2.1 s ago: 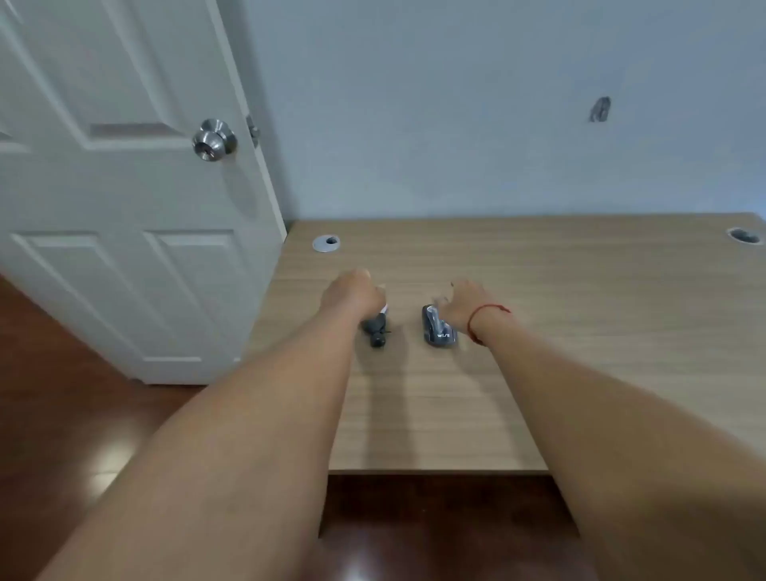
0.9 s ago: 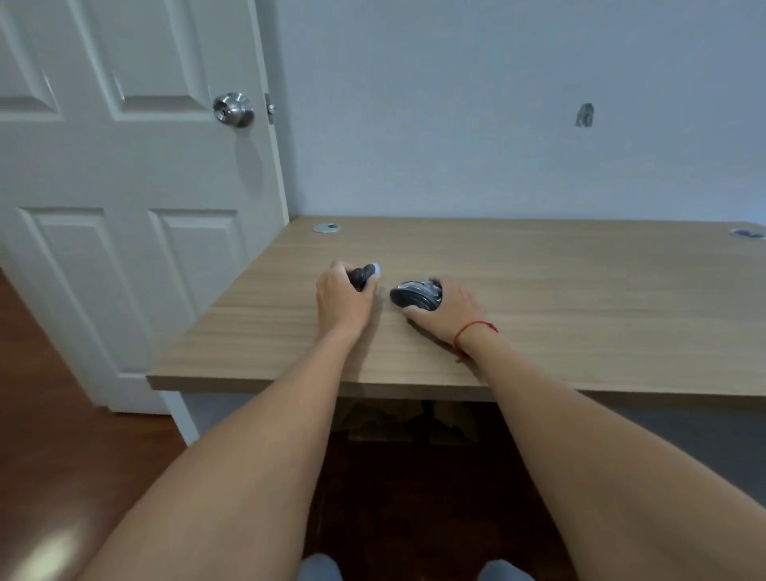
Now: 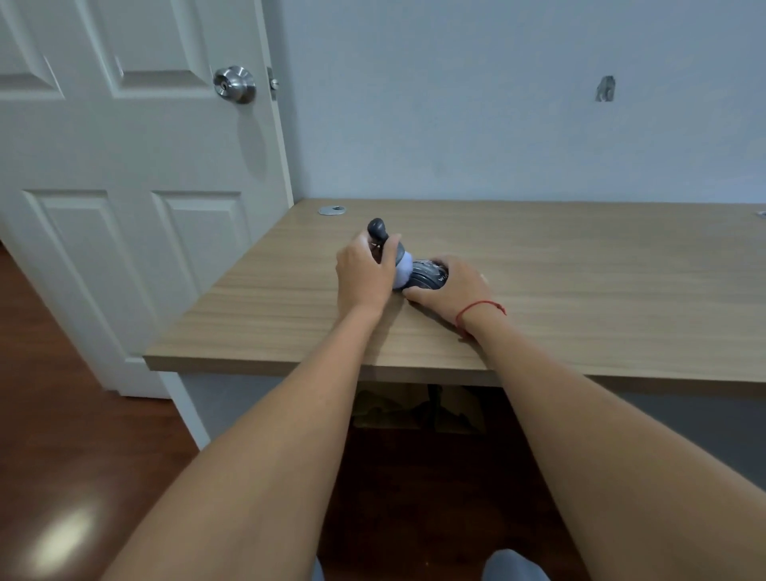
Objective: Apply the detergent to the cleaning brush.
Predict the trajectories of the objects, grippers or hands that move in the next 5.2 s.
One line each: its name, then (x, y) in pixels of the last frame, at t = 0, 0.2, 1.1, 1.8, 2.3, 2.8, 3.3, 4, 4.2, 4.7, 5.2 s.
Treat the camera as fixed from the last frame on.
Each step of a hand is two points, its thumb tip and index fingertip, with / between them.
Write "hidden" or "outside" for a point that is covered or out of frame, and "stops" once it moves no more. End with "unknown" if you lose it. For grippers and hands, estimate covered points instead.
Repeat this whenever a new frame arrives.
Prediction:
left hand: (394, 232)/(384, 250) (382, 238)/(372, 252) (398, 227)/(385, 237) (398, 239)/(384, 249) (401, 239)/(387, 248) (401, 239)/(387, 246) (411, 241)/(396, 254) (394, 237)/(380, 245) (405, 231)/(391, 242) (408, 231)/(394, 247) (401, 236)/(386, 250)
right hand: (404, 290)/(420, 270) (400, 289)/(416, 274) (410, 290)/(418, 280) (407, 289)/(420, 277) (401, 286)/(419, 276) (403, 288)/(417, 276) (405, 291)/(420, 279) (417, 290)/(428, 253) stops

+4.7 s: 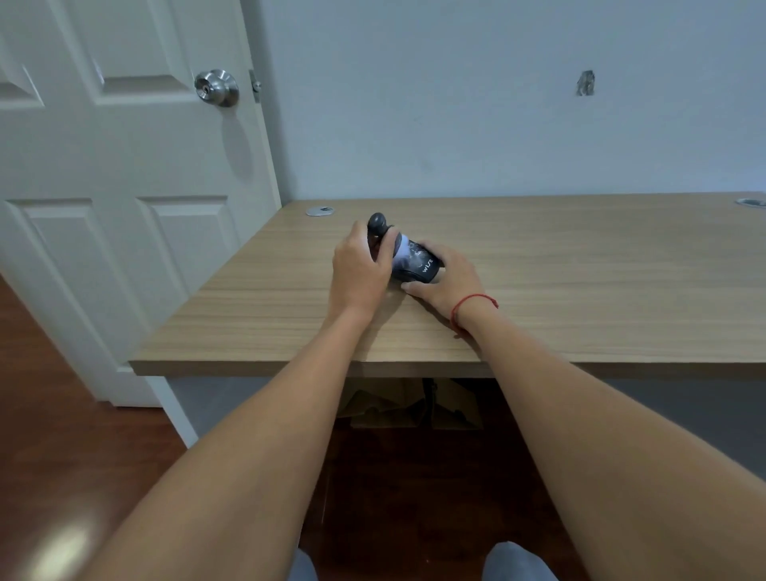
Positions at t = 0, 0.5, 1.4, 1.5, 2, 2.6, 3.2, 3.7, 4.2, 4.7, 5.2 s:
black-handled cleaning brush with white bristles: (385, 238) (380, 242) (391, 238) (387, 244) (372, 249) (386, 246) (378, 249) (369, 245) (368, 241) (383, 232) (393, 233)
left hand: (392, 228)/(379, 244) (386, 233)/(371, 247) (399, 229)/(384, 242) (394, 235)/(379, 247) (376, 239)/(364, 250) (391, 231)/(377, 252) (387, 240)/(373, 249) (375, 238)/(363, 247) (375, 230)/(364, 243) (390, 225)/(378, 235) (400, 226)/(387, 237)
right hand: (404, 286)/(416, 246) (401, 285)/(411, 245) (395, 288)/(411, 256) (393, 286)/(412, 264) (385, 281)/(410, 271) (395, 283)/(415, 278) (397, 283)/(412, 273) (398, 286)/(415, 253) (406, 289)/(415, 249) stops

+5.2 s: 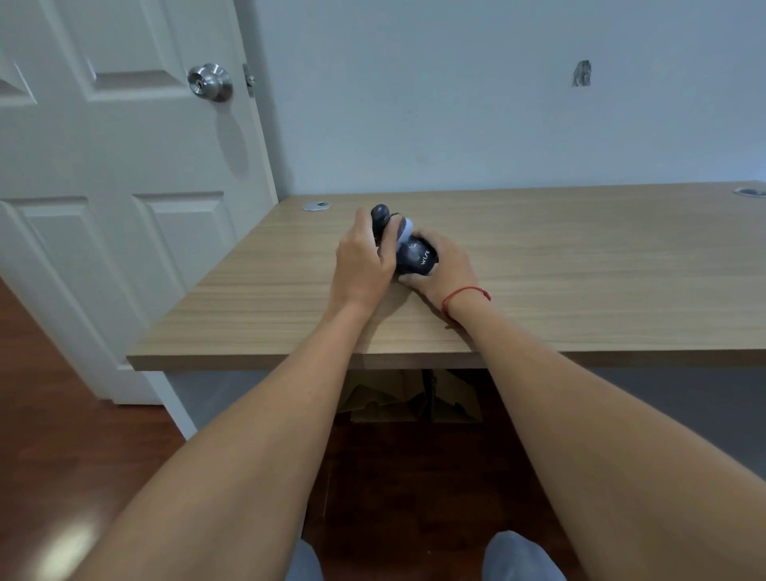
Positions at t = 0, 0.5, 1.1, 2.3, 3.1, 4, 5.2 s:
black-handled cleaning brush with white bristles: (389, 225) (389, 227) (369, 236) (370, 243) (377, 241) stops
left hand: (395, 218)/(383, 230) (394, 222)/(381, 231) (377, 231)/(362, 241) (375, 232)/(363, 243) (384, 229)/(370, 239) (379, 215)/(370, 234) (376, 227)/(365, 236)
right hand: (400, 280)/(408, 238) (400, 281)/(410, 239) (400, 281)/(413, 242) (379, 273)/(405, 261) (385, 279)/(410, 260) (389, 282)/(424, 239) (396, 277)/(418, 262)

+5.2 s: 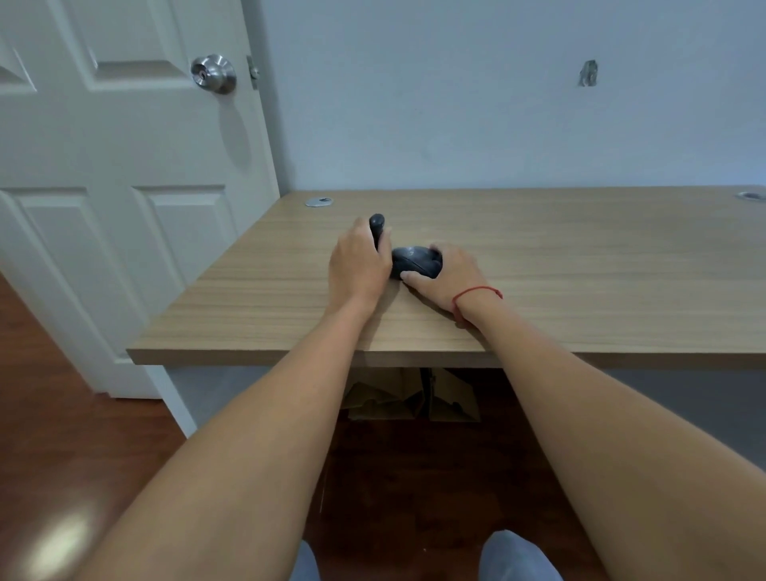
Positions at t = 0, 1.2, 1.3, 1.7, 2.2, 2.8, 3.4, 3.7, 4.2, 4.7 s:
black-handled cleaning brush with white bristles: (377, 234) (394, 238) (375, 238) (391, 237) (366, 236) (392, 237) (396, 238) (400, 243) (399, 240) (409, 234)
left hand: (381, 224)/(369, 232) (401, 224)/(385, 238) (386, 230)/(372, 238) (401, 226)/(387, 238) (378, 226)/(365, 243) (398, 221)/(384, 238) (406, 225)/(391, 241) (411, 229)/(396, 245) (406, 228)/(392, 242) (422, 224)/(415, 221)
right hand: (399, 274)/(422, 260) (399, 277)/(425, 247) (399, 277)/(426, 244) (400, 277)/(425, 246) (402, 276)/(422, 238) (400, 265)/(425, 274) (419, 253)/(422, 264) (421, 251)/(425, 266) (428, 253)/(420, 259) (431, 253)/(422, 255)

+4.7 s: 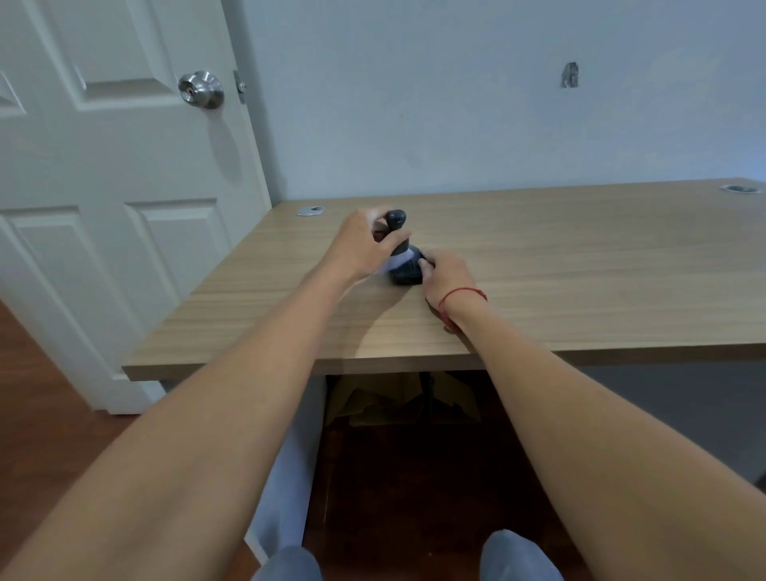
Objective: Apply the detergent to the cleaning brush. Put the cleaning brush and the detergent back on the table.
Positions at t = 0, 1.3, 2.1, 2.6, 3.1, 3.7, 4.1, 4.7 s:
black-handled cleaning brush with white bristles: (397, 241) (359, 242) (349, 242) (374, 234) (372, 239) (400, 240) (404, 242) (397, 251)
left hand: (410, 231)/(404, 229) (366, 226)/(362, 246) (359, 228)/(355, 248) (382, 220)/(378, 235) (378, 226)/(371, 239) (411, 236)/(411, 230) (414, 241)/(414, 235) (407, 239)/(407, 235)
right hand: (421, 259)/(412, 261) (388, 280)/(411, 257) (397, 287)/(405, 261) (392, 260)/(424, 251) (372, 270)/(406, 252) (385, 280)/(425, 240) (393, 285)/(431, 236) (393, 285)/(425, 236)

